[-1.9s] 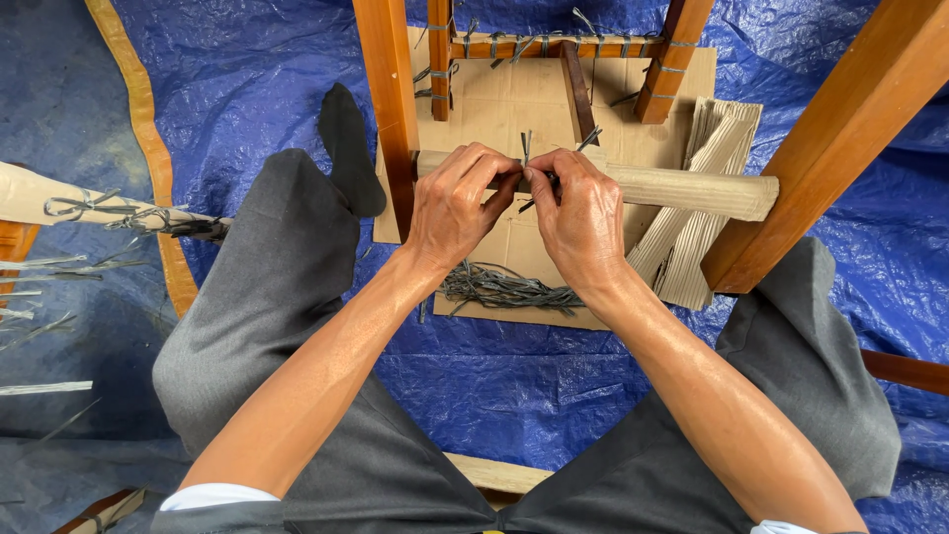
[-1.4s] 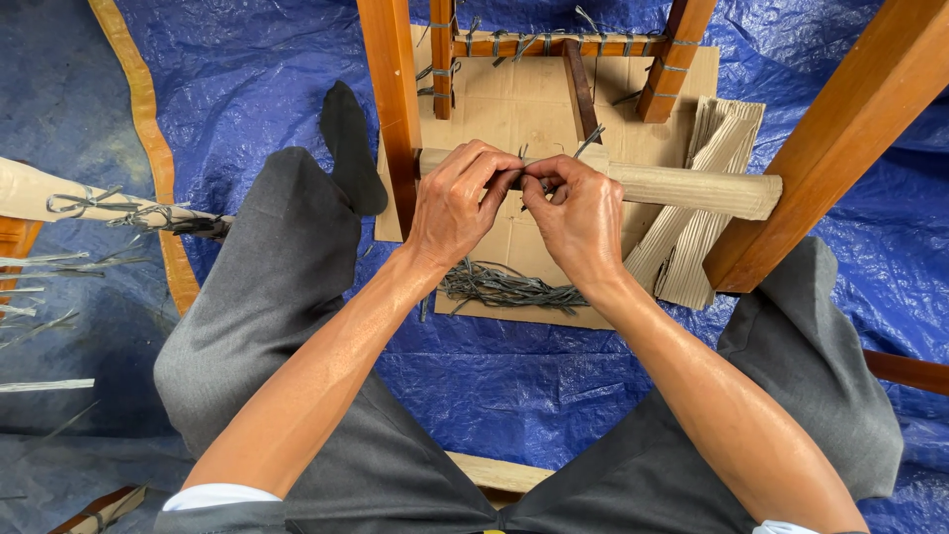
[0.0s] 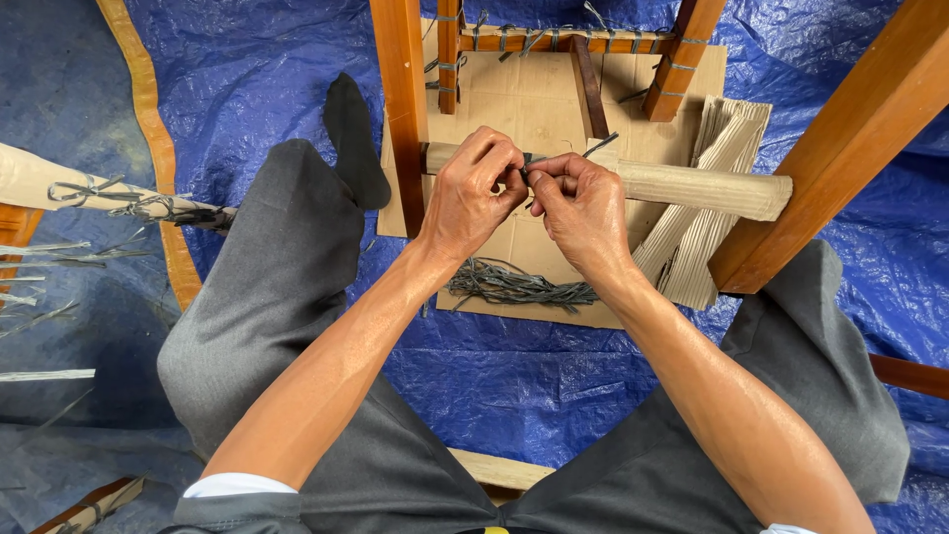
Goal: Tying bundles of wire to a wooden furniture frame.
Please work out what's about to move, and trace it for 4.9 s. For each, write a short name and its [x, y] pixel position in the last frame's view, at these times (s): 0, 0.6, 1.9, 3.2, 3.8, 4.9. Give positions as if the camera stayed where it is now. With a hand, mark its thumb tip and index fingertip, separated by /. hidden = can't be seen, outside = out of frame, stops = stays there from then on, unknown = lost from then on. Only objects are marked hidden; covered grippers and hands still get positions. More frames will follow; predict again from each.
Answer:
grey tie strand: hidden hidden hidden [604, 243] [507, 233] [510, 124]
left hand: [509, 166]/[516, 171] [497, 164]/[507, 167] [512, 277]/[518, 271] [558, 275]/[565, 272] [467, 153]/[486, 131] [499, 133]/[497, 142]
right hand: [538, 179]/[529, 170] [555, 185]/[556, 185] [640, 240]/[639, 242] [643, 218]/[640, 246] [531, 247]/[521, 251] [496, 174]/[508, 178]

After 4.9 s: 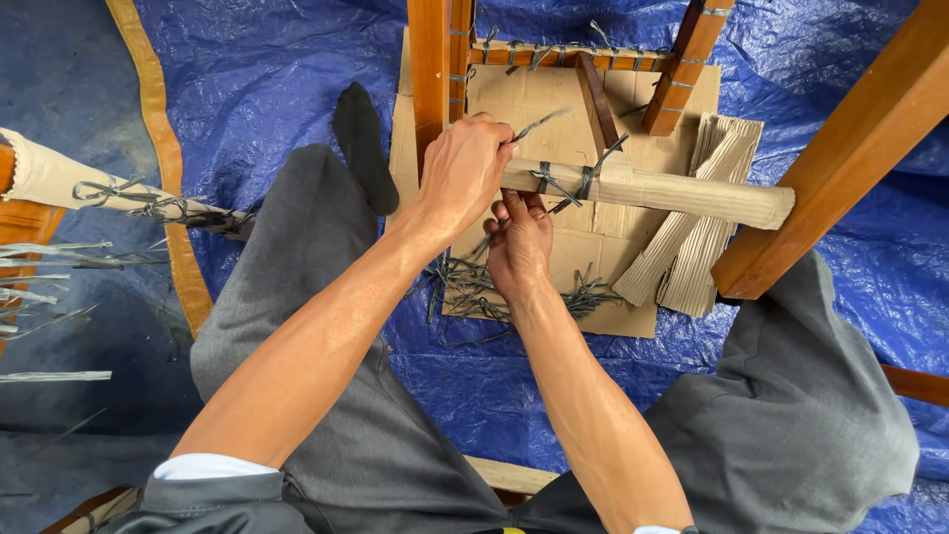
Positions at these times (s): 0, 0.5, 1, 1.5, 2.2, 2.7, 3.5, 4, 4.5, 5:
grey tie strand: [522, 136] [507, 156] [505, 135] [526, 130] [500, 177] [495, 177] [497, 162] [503, 165] [481, 164] [481, 157]
left hand: [511, 145]/[508, 154] [495, 159]/[501, 159] [508, 173]/[511, 160] [522, 141]/[511, 149] [506, 164]/[496, 180] [495, 198]/[488, 207] [498, 214]/[497, 212] [500, 208]/[503, 211] [452, 226]/[450, 230] [487, 100]/[485, 109]
right hand: [508, 185]/[519, 190] [499, 188]/[480, 204] [527, 74]/[516, 90] [518, 227]/[505, 224] [495, 222]/[478, 242] [490, 242]/[484, 254] [506, 106]/[522, 117] [511, 133]/[522, 145] [492, 129]/[495, 131] [502, 152]/[503, 169]

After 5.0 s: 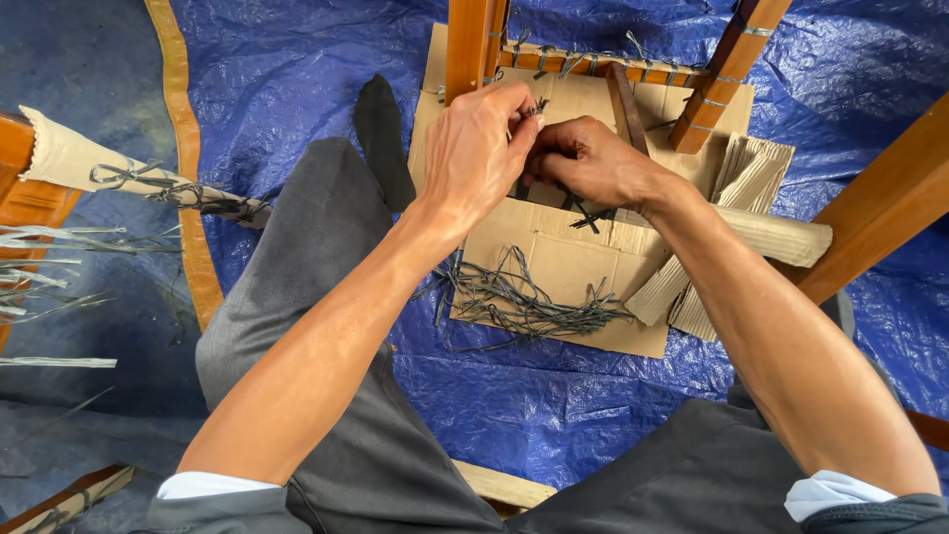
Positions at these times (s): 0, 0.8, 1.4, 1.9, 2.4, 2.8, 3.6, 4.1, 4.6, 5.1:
grey tie strand: [525, 175] [528, 166] [527, 175] [528, 179] [530, 183] [530, 180] [581, 163] stops
grey tie strand: hidden hidden hidden hidden hidden hidden hidden [567, 273] [714, 258] [683, 257]
left hand: [532, 115]/[529, 124] [491, 168]/[510, 154] [514, 179]/[504, 156] [513, 169]/[521, 172] [509, 205]/[508, 209] [504, 204]/[500, 210] [512, 282]/[510, 267] [583, 275]/[599, 268] [698, 197]/[714, 196] [713, 192]/[716, 176]
right hand: [539, 167]/[539, 184] [526, 157]/[533, 172] [538, 174]/[534, 160] [538, 166]/[544, 165] [544, 144]/[545, 143] [569, 129]/[583, 101] [721, 289]/[716, 291] [724, 275]/[724, 264] [717, 270]/[689, 283] [687, 243]/[660, 252]

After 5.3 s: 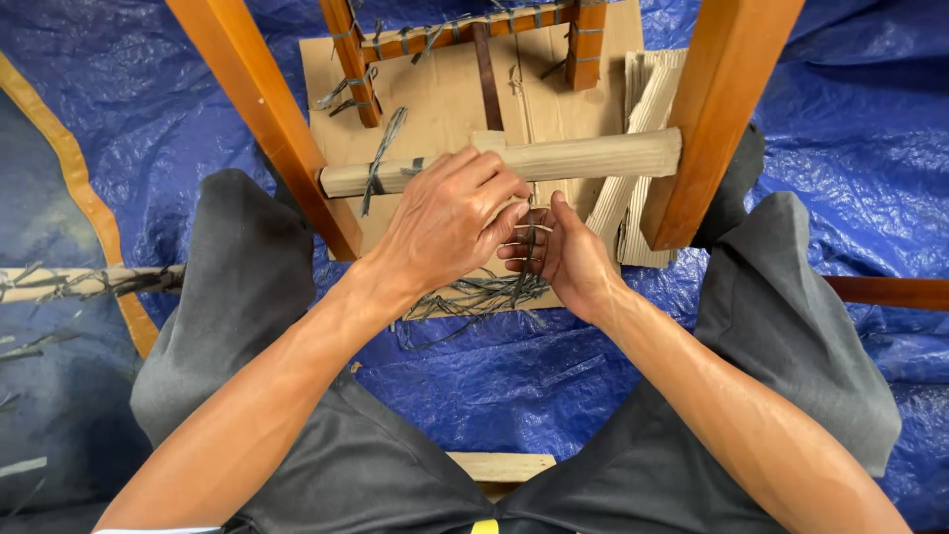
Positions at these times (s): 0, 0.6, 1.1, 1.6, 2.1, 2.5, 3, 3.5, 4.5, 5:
grey tie strand: [531, 234] [526, 272] [516, 243] [513, 245] [505, 243] [508, 215] [537, 199] [531, 195] [531, 135] [513, 176]
left hand: [524, 204]/[517, 194] [503, 269]/[511, 256] [460, 225]/[459, 221] [528, 254]/[520, 234] [493, 232]/[486, 260] [476, 178]/[466, 194] [523, 168]/[528, 155] [518, 176]/[524, 148] [527, 128]/[528, 120] [511, 164]/[507, 163]
right hand: [562, 190]/[519, 221] [545, 192]/[502, 224] [552, 218]/[536, 269] [530, 230]/[529, 266] [510, 236]/[507, 198] [536, 236]/[527, 258] [545, 188]/[527, 190] [540, 154]/[541, 175] [528, 190]/[506, 211] [522, 209]/[505, 234]

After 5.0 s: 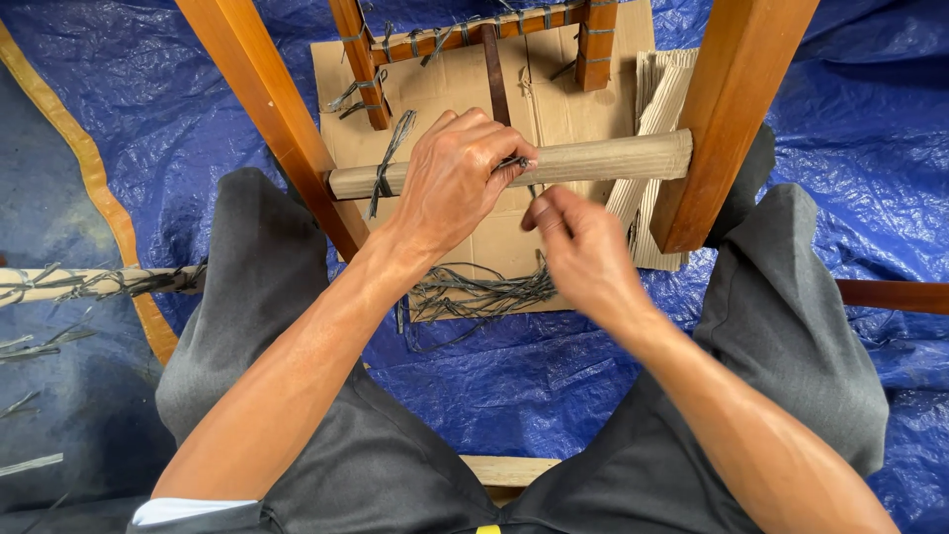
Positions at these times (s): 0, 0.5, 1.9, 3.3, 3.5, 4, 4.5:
grey tie strand: [531, 175] [535, 164] [532, 153] [527, 170] [520, 178] [534, 163] [534, 168]
left hand: [529, 163]/[525, 161] [528, 179]/[523, 187] [539, 137]/[528, 137] [538, 194]/[529, 200] [533, 193]/[525, 199] [524, 211]/[533, 207] [529, 198]/[533, 199]
right hand: [539, 208]/[523, 232] [544, 102]/[537, 135] [535, 177]/[513, 200] [561, 167]/[532, 166] [543, 172]/[529, 172] [538, 110]/[549, 116] [535, 101]/[550, 117]

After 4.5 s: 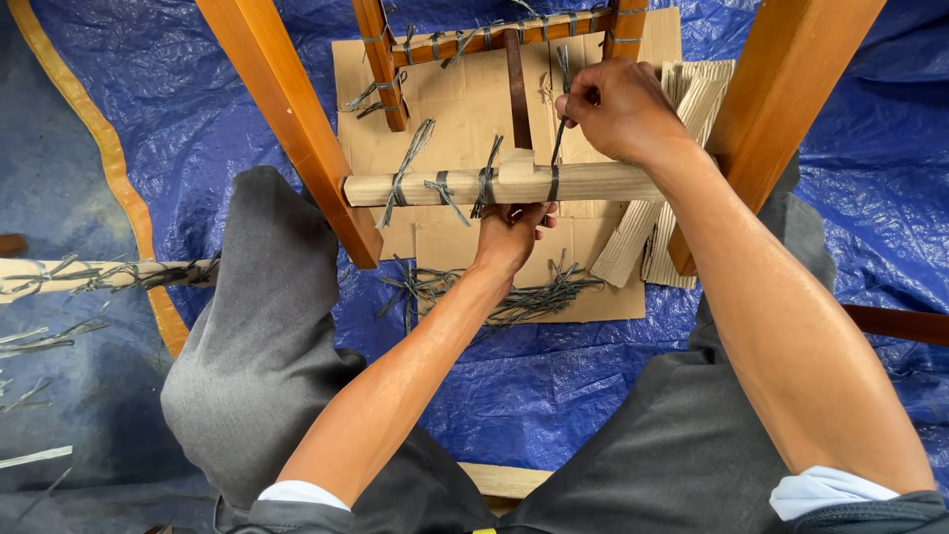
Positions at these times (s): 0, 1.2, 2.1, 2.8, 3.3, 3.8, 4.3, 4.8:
left hand: [548, 202]/[552, 203] [538, 153]/[533, 164] [528, 188]/[537, 144] [530, 170]/[543, 143] [546, 179]/[547, 175] [532, 191]/[528, 195] [531, 220]/[531, 216] [528, 255]/[519, 248]
right hand: [560, 104]/[574, 121] [556, 165]/[550, 180] [553, 167]/[549, 182] [559, 151]/[561, 163] [562, 153]/[567, 172] [580, 137]/[583, 139] [575, 130]/[582, 133] [583, 119]/[593, 78]

